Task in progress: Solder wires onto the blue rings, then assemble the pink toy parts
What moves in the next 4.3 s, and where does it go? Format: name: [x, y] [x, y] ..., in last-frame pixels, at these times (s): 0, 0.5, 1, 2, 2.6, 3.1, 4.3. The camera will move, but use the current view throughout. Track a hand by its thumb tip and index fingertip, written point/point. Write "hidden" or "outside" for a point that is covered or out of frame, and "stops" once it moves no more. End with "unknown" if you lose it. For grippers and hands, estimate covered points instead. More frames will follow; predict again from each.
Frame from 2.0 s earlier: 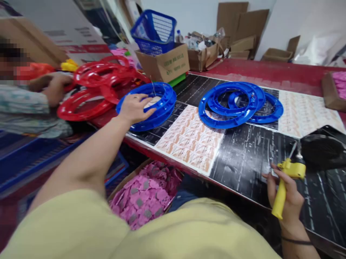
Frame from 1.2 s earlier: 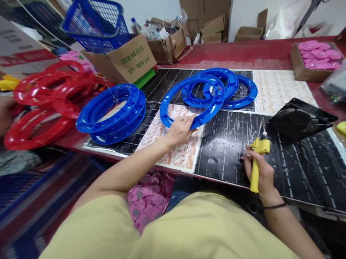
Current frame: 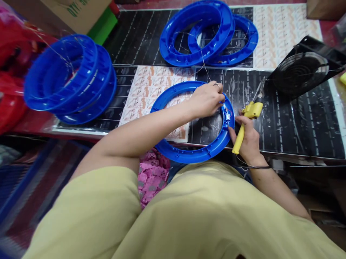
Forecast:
yellow soldering gun: [249, 117] [253, 115] [253, 113] [239, 115] [243, 115] [244, 115] [245, 113]
blue plastic ring: [192, 122] [197, 125] [197, 125] [190, 133] [191, 128] stops
left hand: [220, 106]/[218, 106] [226, 102]/[225, 102] [225, 102]/[226, 104] [203, 44]/[199, 47] [188, 7]/[188, 21] [167, 38]/[178, 46] [170, 88]/[162, 95]
right hand: [228, 127]/[234, 119] [235, 126]/[237, 117] [236, 125]/[238, 115] [228, 122]/[227, 114] stops

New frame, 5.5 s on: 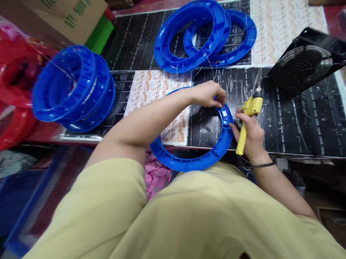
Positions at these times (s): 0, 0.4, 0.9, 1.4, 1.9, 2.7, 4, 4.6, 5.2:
yellow soldering gun: [249, 113] [283, 142] [252, 142] [248, 140] [252, 138] [248, 137] [268, 132] stops
right hand: [231, 124]/[233, 116] [263, 152]/[283, 119] [241, 142]/[249, 142] [238, 141]/[245, 143] [241, 138]/[248, 141] [238, 136]/[245, 137] [254, 132]/[268, 115] [255, 135]/[268, 117] [254, 134]/[273, 118]

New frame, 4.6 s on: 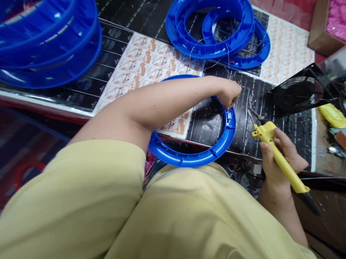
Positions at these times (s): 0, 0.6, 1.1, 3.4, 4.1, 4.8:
yellow soldering gun: [272, 144] [269, 143] [273, 141] [264, 136] [256, 126] [278, 127]
blue plastic ring: [192, 121] [192, 121] [192, 121] outside outside outside
blue plastic ring: [210, 22] [210, 22] [214, 24] [214, 22] [216, 18] [202, 99]
left hand: [225, 108]/[227, 109] [227, 108]/[228, 108] [206, 42]/[199, 40] [33, 27]/outside [221, 58]/[219, 41] [147, 129]/[157, 133]
right hand: [261, 142]/[274, 129] [255, 142]/[275, 131] [257, 141]/[258, 137] [248, 132]/[252, 124] [243, 125]/[245, 120] [258, 126]/[270, 121]

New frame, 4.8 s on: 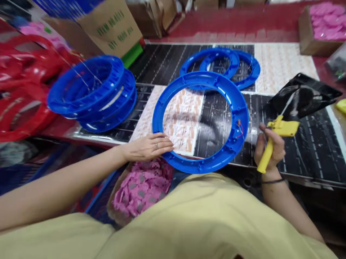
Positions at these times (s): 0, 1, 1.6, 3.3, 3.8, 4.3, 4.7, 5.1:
yellow soldering gun: [276, 135] [224, 123] [227, 148] [246, 149] [237, 164] [248, 163] [246, 162] [237, 163]
blue plastic ring: [200, 122] [190, 123] [227, 129] [236, 123] stops
left hand: [163, 151]/[171, 153] [190, 156]/[196, 151] [189, 129]/[193, 134] [201, 138]/[202, 139] stops
right hand: [257, 137]/[265, 131] [222, 136]/[214, 129] [214, 161]/[215, 157] [229, 162]/[231, 153] [232, 167]/[237, 150] [239, 166]/[246, 158] [238, 165]/[244, 156] [229, 168]/[232, 165]

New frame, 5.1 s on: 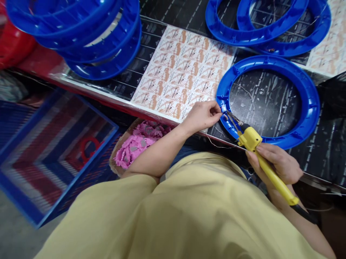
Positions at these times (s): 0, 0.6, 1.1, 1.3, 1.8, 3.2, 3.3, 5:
yellow soldering gun: [257, 150] [254, 148] [255, 146] [255, 146] [259, 148] [272, 148] [273, 147] [316, 155]
right hand: [245, 152]/[251, 150] [242, 148]/[250, 148] [244, 149]/[251, 149] [244, 150]/[251, 150] [246, 152]/[254, 151] [258, 149]/[269, 148] [260, 148]/[272, 143] [287, 161]/[332, 143]

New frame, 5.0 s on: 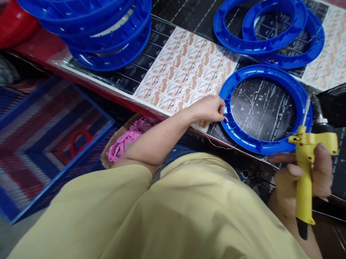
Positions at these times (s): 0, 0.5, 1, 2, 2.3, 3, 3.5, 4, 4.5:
yellow soldering gun: [308, 158] [306, 153] [288, 141] hidden hidden hidden [288, 133] [286, 129] [294, 133]
blue plastic ring: [265, 110] [265, 110] [265, 110] [244, 119] outside outside outside stops
blue plastic ring: [260, 21] [260, 21] [260, 21] [260, 21] [260, 21] [260, 21] [260, 21] [259, 16] [213, 88]
left hand: [219, 118]/[219, 119] [218, 118]/[219, 119] [215, 126]/[214, 125] [202, 132]/[202, 133] [104, 2]/outside outside [174, 12]/outside [260, 46]/[266, 28] [180, 123]/[201, 123]
right hand: [282, 163]/[323, 147] [287, 155]/[281, 154] [254, 151]/[268, 142] unknown

